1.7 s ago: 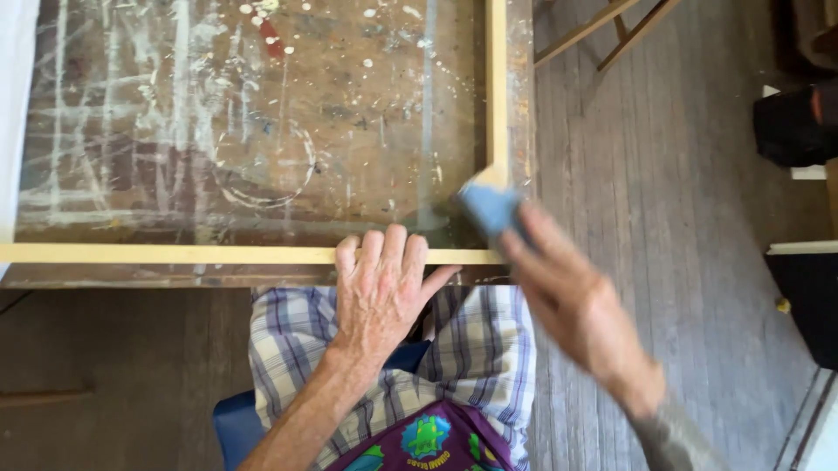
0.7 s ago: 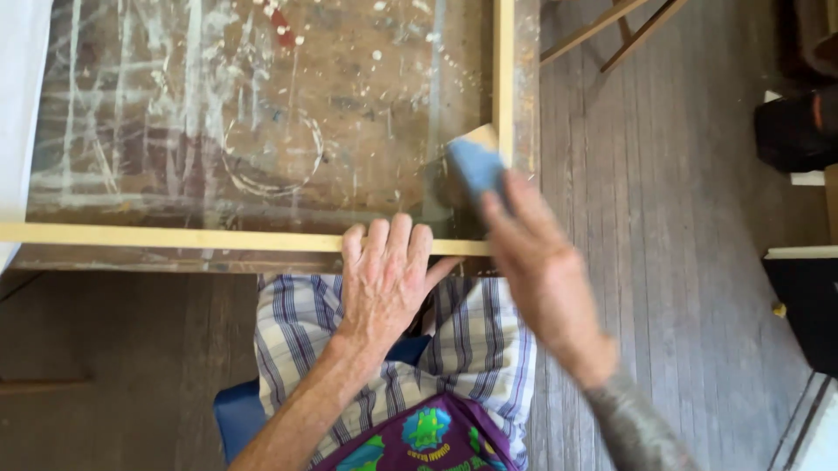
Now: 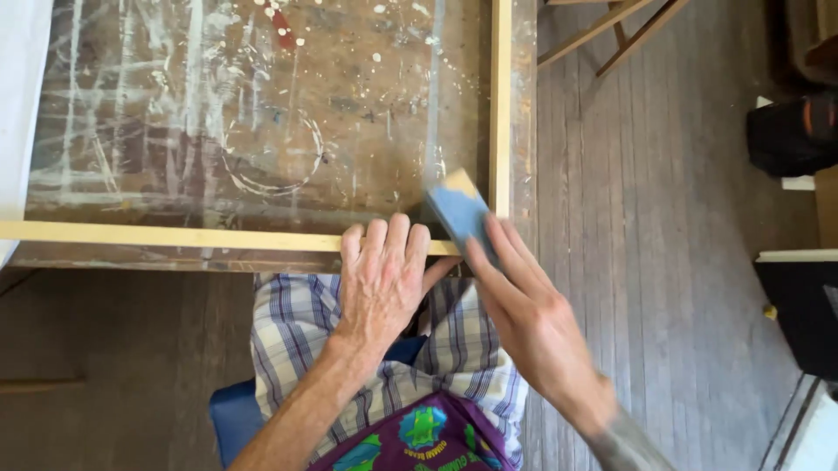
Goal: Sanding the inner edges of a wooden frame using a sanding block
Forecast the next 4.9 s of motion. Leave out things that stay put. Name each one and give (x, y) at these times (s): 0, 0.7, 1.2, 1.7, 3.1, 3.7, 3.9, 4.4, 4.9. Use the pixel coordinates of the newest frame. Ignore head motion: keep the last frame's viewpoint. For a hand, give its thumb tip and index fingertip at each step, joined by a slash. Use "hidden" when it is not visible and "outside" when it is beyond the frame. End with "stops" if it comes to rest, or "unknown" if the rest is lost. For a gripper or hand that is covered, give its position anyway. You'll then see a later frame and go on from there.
blue sandpaper-wrapped sanding block: (488, 256) (521, 249) (489, 263) (494, 229) (520, 229) (513, 229) (535, 268) (499, 272) (510, 243)
right hand: (496, 284)/(478, 239) (505, 264)/(503, 216) (495, 290)/(483, 238) (498, 266)/(485, 218) (498, 259)/(495, 219) (497, 259)/(494, 219) (511, 279)/(506, 234) (488, 286)/(490, 241) (479, 255)/(485, 216)

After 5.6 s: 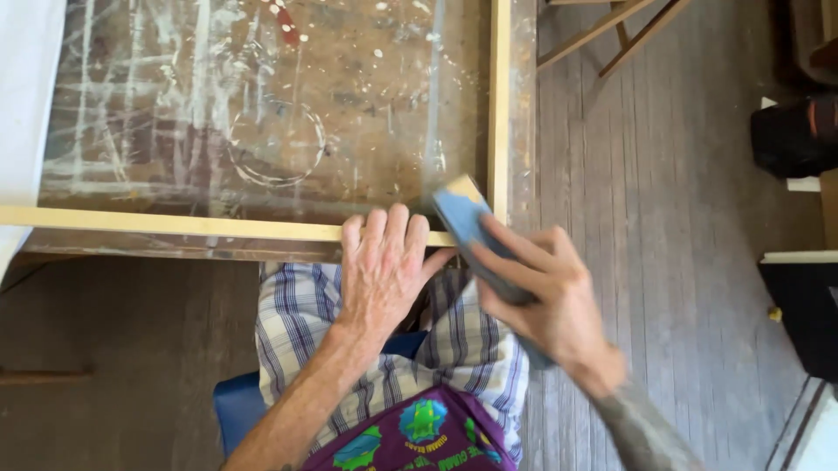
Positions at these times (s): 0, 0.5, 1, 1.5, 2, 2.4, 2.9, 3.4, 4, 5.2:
blue sandpaper-wrapped sanding block: (501, 267) (498, 220) (534, 258) (496, 268) (581, 361) (589, 352) (608, 339) (495, 224) (475, 216) (483, 208)
left hand: (462, 247)/(414, 239) (461, 247)/(412, 238) (463, 247)/(412, 240) (460, 248)/(408, 241) (476, 279)/(478, 253) (491, 259)/(491, 248) (468, 261)/(447, 219) (457, 251)/(410, 228) stops
right hand: (484, 279)/(484, 236) (475, 237)/(476, 195) (503, 256)/(502, 218) (488, 286)/(483, 245) (596, 355)/(571, 327) (586, 343)/(563, 318) (635, 333)/(605, 300) (495, 270)/(491, 226) (475, 255)/(473, 210) (479, 251)/(478, 205)

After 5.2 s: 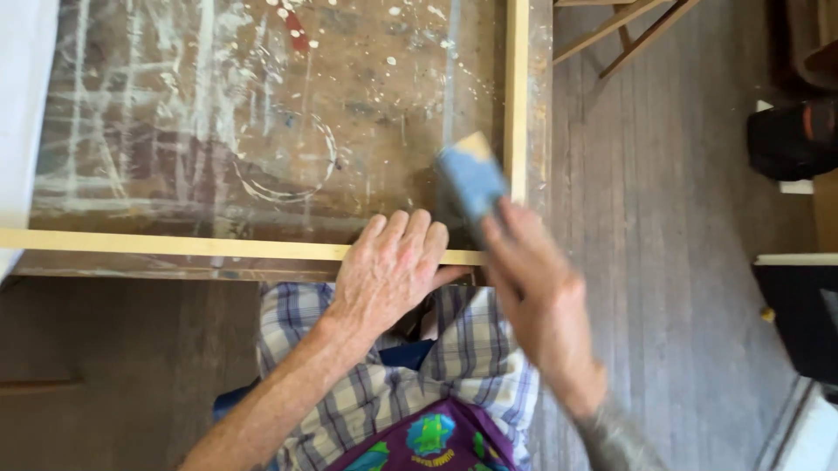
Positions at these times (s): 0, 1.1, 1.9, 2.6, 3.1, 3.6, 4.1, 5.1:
blue sandpaper-wrapped sanding block: (498, 224) (540, 269) (507, 237) (492, 263) (535, 229) (514, 273) (527, 232) (585, 372)
left hand: (472, 267)/(422, 248) (469, 268)/(415, 255) (467, 272)/(412, 255) (466, 270)/(415, 254) (470, 271)/(415, 254) (467, 269)/(415, 253) (469, 269)/(415, 253) (495, 299)/(495, 266)
right hand: (493, 267)/(494, 222) (512, 291)/(519, 247) (494, 272)/(498, 230) (490, 296)/(491, 248) (509, 265)/(514, 219) (507, 299)/(505, 256) (511, 269)/(513, 228) (593, 382)/(601, 355)

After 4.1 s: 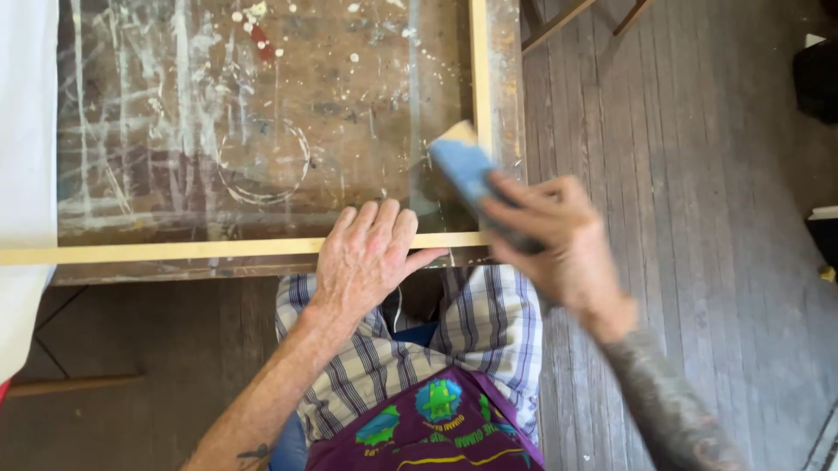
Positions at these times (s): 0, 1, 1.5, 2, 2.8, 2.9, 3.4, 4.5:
blue sandpaper-wrapped sanding block: (500, 211) (591, 345) (602, 343) (622, 334) (625, 304) (616, 302) (603, 284) (458, 229)
left hand: (452, 251)/(396, 240) (474, 278)/(471, 246) (477, 266)/(480, 233) (464, 256)/(482, 225) (449, 242)/(490, 222) (454, 242)/(492, 226) (460, 254)/(457, 234) (449, 248)/(423, 242)
right hand: (490, 248)/(484, 207) (599, 355)/(607, 327) (625, 350)/(609, 324) (652, 340)/(621, 312) (658, 318)/(622, 266) (650, 318)/(612, 265) (614, 321)/(617, 263) (511, 276)/(470, 241)

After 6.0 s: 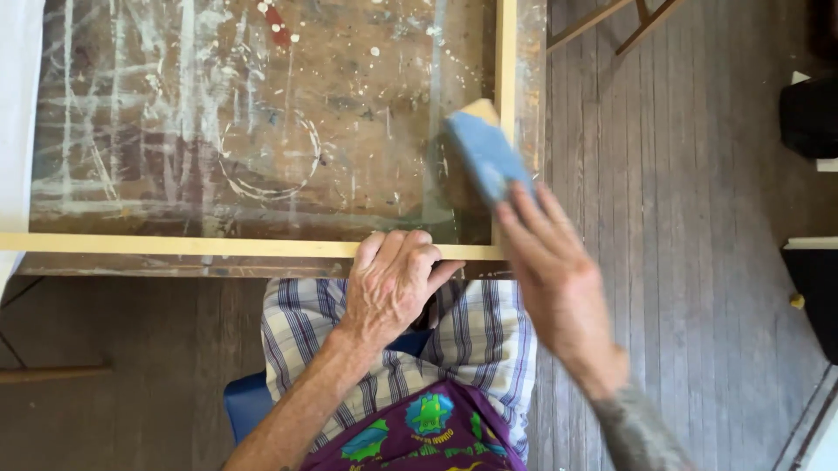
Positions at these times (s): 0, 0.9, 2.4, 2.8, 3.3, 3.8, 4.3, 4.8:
blue sandpaper-wrapped sanding block: (508, 187) (527, 220) (498, 257) (524, 220) (483, 247) (515, 213) (511, 260) (492, 224)
right hand: (522, 256)/(498, 215) (537, 274)/(517, 232) (537, 298)/(507, 265) (510, 268)/(508, 233) (489, 297)/(490, 253) (501, 270)/(504, 228) (511, 303)/(512, 262) (498, 287)/(492, 247)

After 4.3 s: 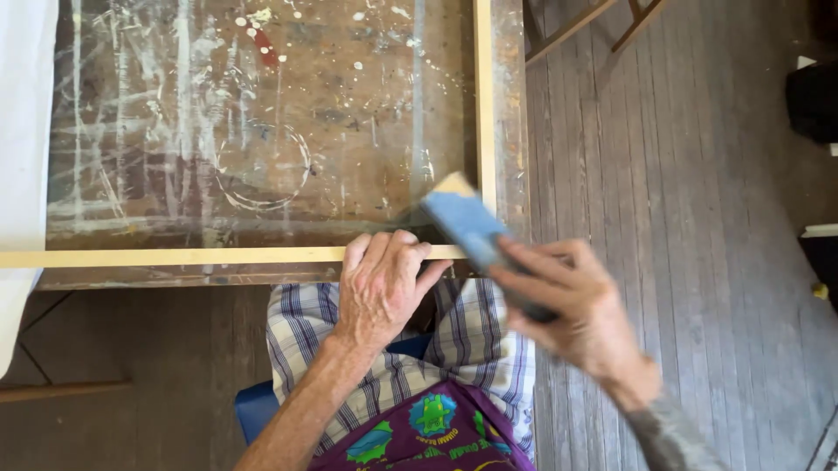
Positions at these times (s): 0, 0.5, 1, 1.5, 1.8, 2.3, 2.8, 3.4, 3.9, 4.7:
blue sandpaper-wrapped sanding block: (496, 256) (476, 222) (523, 256) (469, 240) (474, 225) (524, 242) (478, 247) (486, 225) (527, 253) (668, 327)
left hand: (450, 257)/(424, 249) (451, 256)/(424, 249) (451, 256)/(422, 250) (449, 256)/(423, 251) (447, 259)/(422, 249) (450, 260)/(415, 258) (448, 262)/(415, 260) (448, 263)/(414, 262) (447, 263)/(413, 259) (450, 283)/(440, 260)
right hand: (499, 299)/(497, 259) (485, 284)/(477, 245) (520, 295)/(511, 255) (491, 294)/(481, 259) (490, 283)/(476, 249) (523, 291)/(516, 251) (498, 302)/(489, 262) (496, 286)/(489, 250) (525, 298)/(518, 259) (672, 351)/(665, 323)

